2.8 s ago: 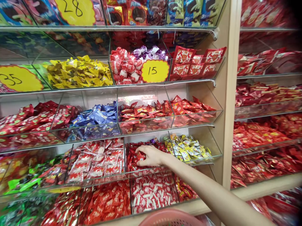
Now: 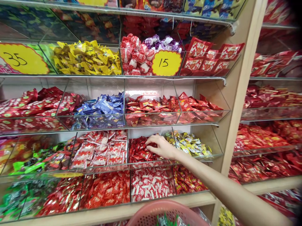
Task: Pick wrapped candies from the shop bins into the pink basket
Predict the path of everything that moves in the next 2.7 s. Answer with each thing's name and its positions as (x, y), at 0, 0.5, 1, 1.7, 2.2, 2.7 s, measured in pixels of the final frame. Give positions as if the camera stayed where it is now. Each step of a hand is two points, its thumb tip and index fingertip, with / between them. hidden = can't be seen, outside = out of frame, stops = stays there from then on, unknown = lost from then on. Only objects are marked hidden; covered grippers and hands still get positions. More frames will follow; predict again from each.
red wrapped candy: hidden (152, 143) (152, 219) outside hidden hidden
right hand: (147, 147)/(145, 146) (154, 142)/(154, 144) (156, 215)/(157, 222) outside outside outside

